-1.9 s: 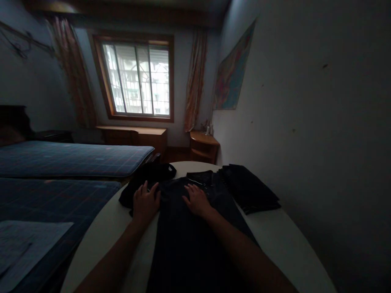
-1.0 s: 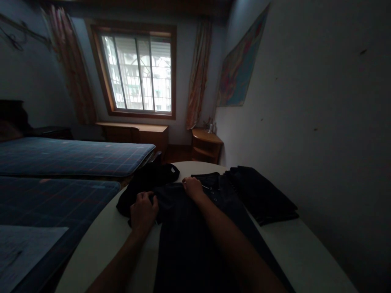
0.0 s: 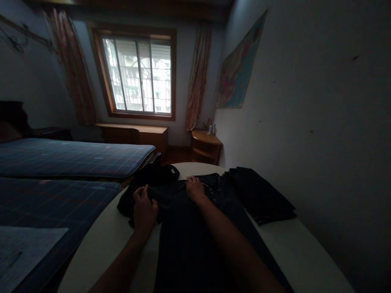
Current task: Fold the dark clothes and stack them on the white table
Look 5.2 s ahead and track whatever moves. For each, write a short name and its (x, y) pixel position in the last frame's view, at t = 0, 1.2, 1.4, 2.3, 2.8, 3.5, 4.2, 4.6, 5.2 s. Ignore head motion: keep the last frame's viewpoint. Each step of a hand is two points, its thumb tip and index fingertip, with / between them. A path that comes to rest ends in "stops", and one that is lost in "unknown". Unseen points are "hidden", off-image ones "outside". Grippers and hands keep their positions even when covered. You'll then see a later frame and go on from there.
left hand: (152, 198)/(148, 185) (153, 199)/(149, 187) (152, 197)/(149, 186) (159, 196)/(149, 183) (175, 205)/(178, 196) (166, 219)/(175, 213) (171, 216)/(172, 214) (172, 218)/(174, 214) (171, 215)/(170, 212)
right hand: (187, 182)/(187, 179) (198, 175)/(195, 170) (195, 179)/(192, 175) (175, 194)/(179, 188) (174, 191)/(174, 188) (194, 191)/(195, 186) (185, 190)/(187, 189) (176, 181)/(176, 177) (171, 197)/(173, 188)

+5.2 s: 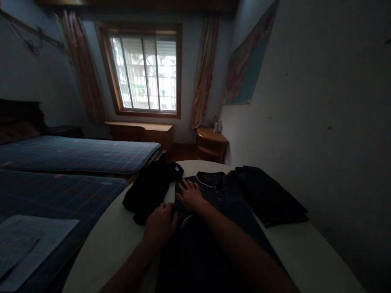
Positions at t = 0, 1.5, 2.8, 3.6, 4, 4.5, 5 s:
dark navy polo shirt: (202, 234) (203, 236) (207, 234) (215, 231) (215, 228) (217, 232) (220, 238)
left hand: (175, 213)/(174, 209) (174, 211)/(177, 207) (189, 224)/(198, 221) (198, 245)/(211, 226) (199, 245)/(211, 220) (216, 259)/(211, 240) (207, 239)/(211, 241)
right hand: (175, 194)/(177, 186) (203, 198)/(202, 191) (187, 187)/(187, 190) (190, 180)/(194, 176) (196, 172)/(195, 172) (199, 187)/(204, 191) (200, 202)/(201, 203)

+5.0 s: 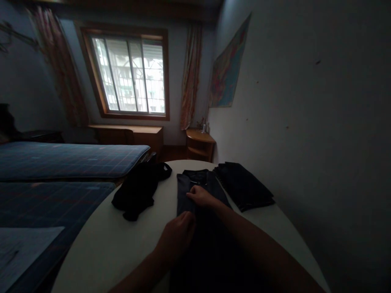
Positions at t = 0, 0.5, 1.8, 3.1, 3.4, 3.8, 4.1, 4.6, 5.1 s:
dark navy polo shirt: (203, 224) (200, 225) (202, 221) (197, 214) (198, 214) (196, 218) (199, 224) (198, 223) (197, 219)
left hand: (191, 224)/(194, 226) (180, 212)/(182, 201) (190, 232)/(197, 212) (191, 211)/(188, 199) (181, 240)/(181, 220) (149, 287)/(158, 262) outside/(190, 285) (180, 277)/(192, 281) outside
right hand: (186, 196)/(188, 197) (181, 198)/(182, 199) (190, 181)/(187, 180) (187, 191)/(190, 183) (191, 188)/(191, 187) (199, 211)/(198, 206) (201, 225)/(197, 213) (203, 226)/(198, 215) (203, 226)/(198, 217)

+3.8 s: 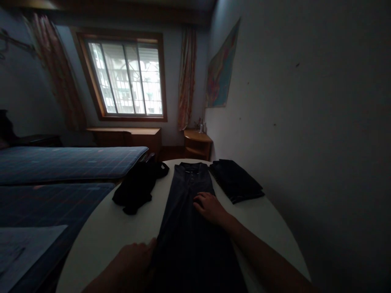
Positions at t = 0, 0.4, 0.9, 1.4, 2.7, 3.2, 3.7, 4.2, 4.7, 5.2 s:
left hand: (148, 268)/(156, 249) (171, 288)/(183, 263) (175, 259)/(186, 262) (181, 276)/(189, 280) unknown
right hand: (194, 204)/(193, 200) (195, 216)/(192, 206) (197, 217)/(193, 208) (197, 217)/(193, 210) (191, 185)/(190, 183) (197, 186)/(193, 184) (197, 187)/(195, 179) (210, 250)/(205, 223) outside/(196, 282) outside

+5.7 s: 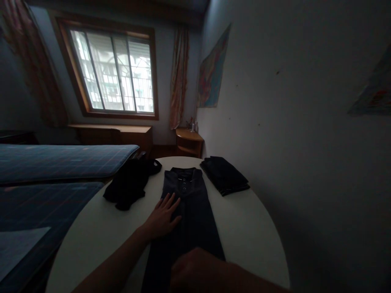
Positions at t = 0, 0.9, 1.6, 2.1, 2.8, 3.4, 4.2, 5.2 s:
dark navy polo shirt: (186, 220) (188, 213) (187, 209) (186, 208) (187, 207) (187, 211) (187, 202) (188, 213)
left hand: (181, 217)/(181, 199) (189, 227)/(192, 206) (189, 230)/(193, 206) (188, 232)/(193, 204) (189, 227)/(191, 204) (190, 215)/(186, 196) (187, 196)/(186, 185) outside

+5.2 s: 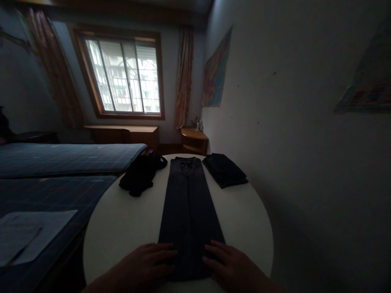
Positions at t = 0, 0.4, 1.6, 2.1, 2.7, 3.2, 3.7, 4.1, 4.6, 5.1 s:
dark navy polo shirt: (189, 199) (189, 199) (188, 198) (188, 198) (186, 209) (185, 200) (187, 192) (187, 192) (185, 189) (184, 206)
left hand: (161, 280)/(178, 272) (158, 279)/(172, 276) (154, 267)/(178, 250) (160, 258)/(177, 253) (156, 288)/(176, 280) (169, 185)/(177, 184) (175, 170)/(177, 169) (174, 176)/(171, 172) (167, 215)/(171, 213) (158, 243)/(158, 248)
right hand: (213, 276)/(200, 260) (216, 274)/(205, 266) (196, 259)/(188, 254) (230, 264)/(207, 244) (226, 286)/(215, 282) (207, 187)/(202, 189) (200, 172)/(197, 172) (200, 181)/(201, 170) (203, 217)/(196, 208) (208, 240)/(202, 241)

